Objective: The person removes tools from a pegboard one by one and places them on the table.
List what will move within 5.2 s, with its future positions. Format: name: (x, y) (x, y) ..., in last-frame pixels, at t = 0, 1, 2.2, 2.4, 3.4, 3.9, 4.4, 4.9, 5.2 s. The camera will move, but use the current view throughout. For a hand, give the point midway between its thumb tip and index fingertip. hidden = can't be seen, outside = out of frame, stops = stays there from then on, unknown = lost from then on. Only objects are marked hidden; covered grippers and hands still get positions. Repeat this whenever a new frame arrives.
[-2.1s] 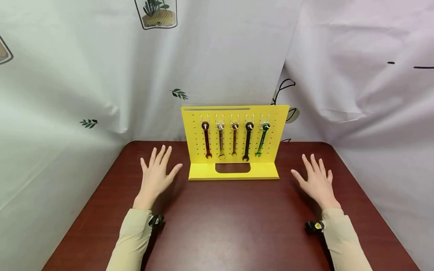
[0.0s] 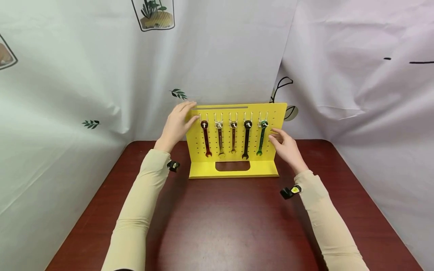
green wrench: (262, 139) (262, 140) (273, 140) (280, 142) (289, 168) (289, 179) stops
right hand: (269, 132) (261, 138) (270, 138) (277, 140) (287, 163) (285, 173) (285, 178) stops

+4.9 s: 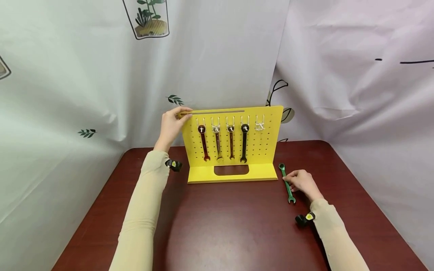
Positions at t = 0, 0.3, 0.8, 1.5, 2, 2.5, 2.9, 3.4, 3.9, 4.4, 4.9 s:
right hand: (283, 180) (284, 182) (285, 183) (284, 180) (274, 162) (260, 145) (248, 138) (240, 135) (241, 137) (242, 145) (242, 147)

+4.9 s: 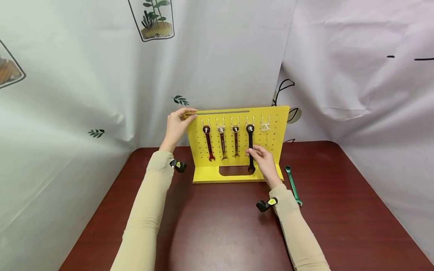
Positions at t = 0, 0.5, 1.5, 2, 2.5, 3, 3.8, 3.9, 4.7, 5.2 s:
black wrench: (251, 148) (251, 148) (265, 138) (284, 139) (307, 145) (312, 157) (307, 179) (307, 181) (304, 188) (304, 188)
right hand: (247, 147) (247, 147) (261, 139) (280, 139) (304, 144) (311, 155) (306, 173) (305, 176) (302, 184) (302, 186)

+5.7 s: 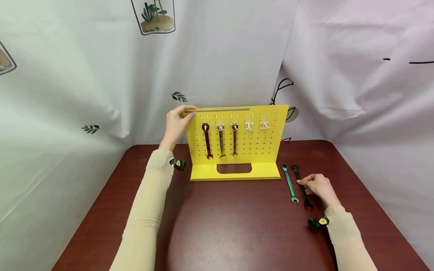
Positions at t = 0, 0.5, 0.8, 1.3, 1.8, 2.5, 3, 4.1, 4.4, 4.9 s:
right hand: (299, 185) (300, 182) (296, 173) (276, 159) (257, 151) (244, 144) (240, 140) (235, 136) stops

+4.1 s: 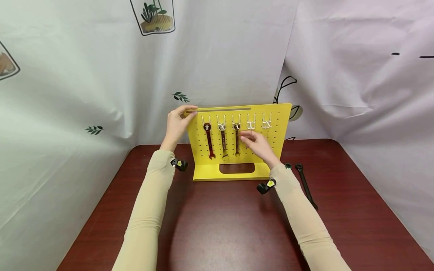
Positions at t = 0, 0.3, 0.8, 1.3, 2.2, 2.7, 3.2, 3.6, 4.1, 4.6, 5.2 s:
gold wrench: (237, 140) (237, 140) (238, 141) (237, 142) (239, 145) (243, 145) (255, 141) (267, 140) (278, 140) (288, 141) (300, 148)
right hand: (237, 135) (237, 135) (237, 134) (235, 135) (235, 138) (240, 138) (253, 135) (267, 133) (279, 132) (288, 134) (299, 140)

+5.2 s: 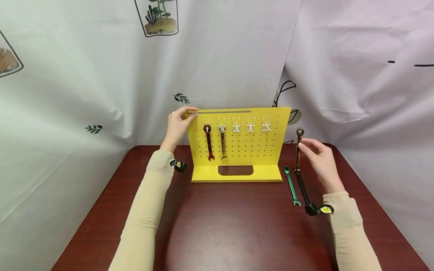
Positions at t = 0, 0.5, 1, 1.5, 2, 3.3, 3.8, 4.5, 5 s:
gold wrench: (298, 151) (306, 159) (307, 171) (308, 179) (308, 183) (310, 188) stops
right hand: (298, 143) (306, 151) (306, 161) (306, 168) (306, 173) (307, 180) stops

